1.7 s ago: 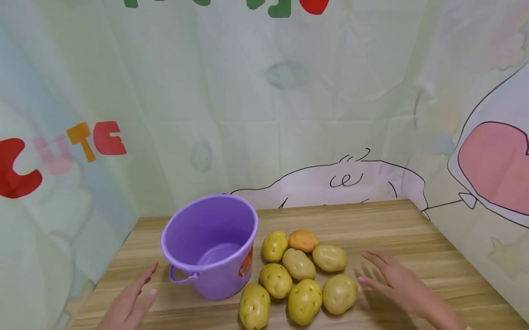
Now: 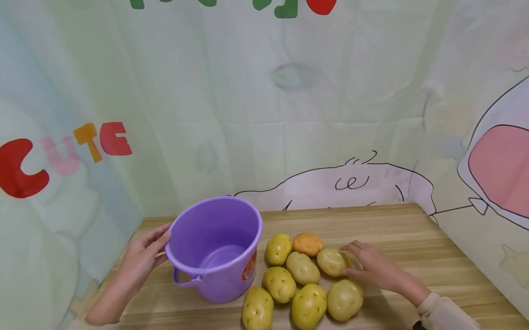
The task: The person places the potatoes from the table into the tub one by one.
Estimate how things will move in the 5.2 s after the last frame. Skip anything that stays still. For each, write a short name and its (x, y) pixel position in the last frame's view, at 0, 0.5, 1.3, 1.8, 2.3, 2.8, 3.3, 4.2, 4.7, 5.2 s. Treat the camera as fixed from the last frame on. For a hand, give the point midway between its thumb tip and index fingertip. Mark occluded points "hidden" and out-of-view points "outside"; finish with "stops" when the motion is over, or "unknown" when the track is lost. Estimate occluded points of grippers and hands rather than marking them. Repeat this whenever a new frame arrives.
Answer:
tan oval potato: (333, 261) (333, 262) (332, 262) (332, 260) (335, 258) (337, 251) (331, 243) (313, 223) (296, 215) (271, 210)
right hand: (328, 258) (321, 258) (318, 260) (317, 260) (320, 257) (322, 252) (317, 244) (297, 225) (281, 216) (258, 211)

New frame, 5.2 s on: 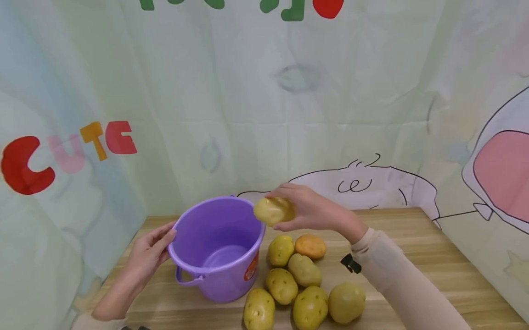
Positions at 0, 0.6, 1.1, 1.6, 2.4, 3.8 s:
tan oval potato: (274, 211) (251, 215) (239, 222) (236, 227) (238, 224) (231, 260)
right hand: (260, 212) (238, 215) (227, 223) (224, 227) (226, 223) (262, 214)

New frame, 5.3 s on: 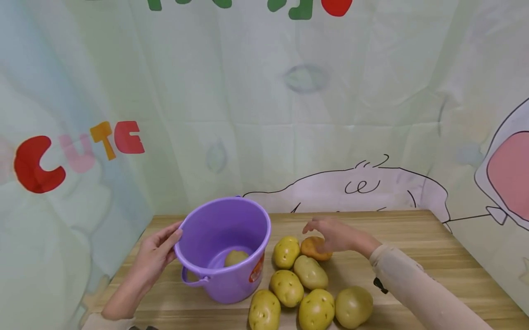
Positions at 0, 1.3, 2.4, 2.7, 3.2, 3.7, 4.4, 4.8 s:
small orange potato: (316, 248) (310, 246) (314, 240) (315, 237) (314, 231) (309, 224) (307, 216) (300, 213)
right hand: (300, 240) (299, 247) (301, 242) (302, 238) (300, 232) (294, 226) (292, 217) (283, 214)

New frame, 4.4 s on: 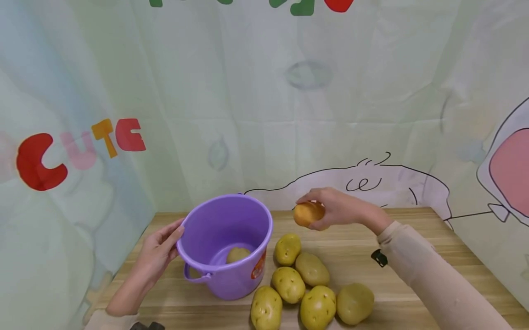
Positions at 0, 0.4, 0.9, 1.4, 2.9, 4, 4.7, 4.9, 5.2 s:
small orange potato: (309, 214) (302, 210) (289, 206) (269, 207) (251, 215) (248, 249) stops
right hand: (294, 215) (285, 211) (273, 207) (255, 210) (236, 215) (260, 210) (278, 220) (282, 223) (291, 229)

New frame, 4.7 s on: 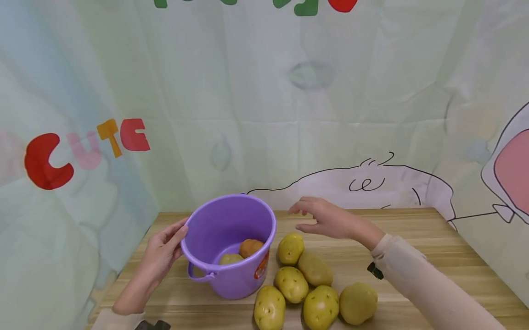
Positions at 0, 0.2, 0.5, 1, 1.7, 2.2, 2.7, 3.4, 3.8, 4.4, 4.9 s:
right hand: (281, 220) (286, 222) (295, 229) (310, 245) (328, 274) (335, 297) (338, 306) (338, 306) (339, 305) (342, 301) (344, 299)

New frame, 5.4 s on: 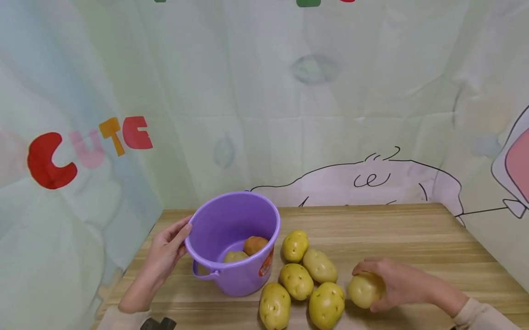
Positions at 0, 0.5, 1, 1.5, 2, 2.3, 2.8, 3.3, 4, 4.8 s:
round pale yellow potato: (366, 289) (365, 282) (360, 271) (358, 265) (351, 254) (344, 246) (332, 235) (321, 226) (304, 218) (276, 215)
right hand: (350, 291) (348, 282) (343, 273) (340, 266) (332, 255) (326, 246) (314, 235) (303, 227) (286, 219) (259, 215)

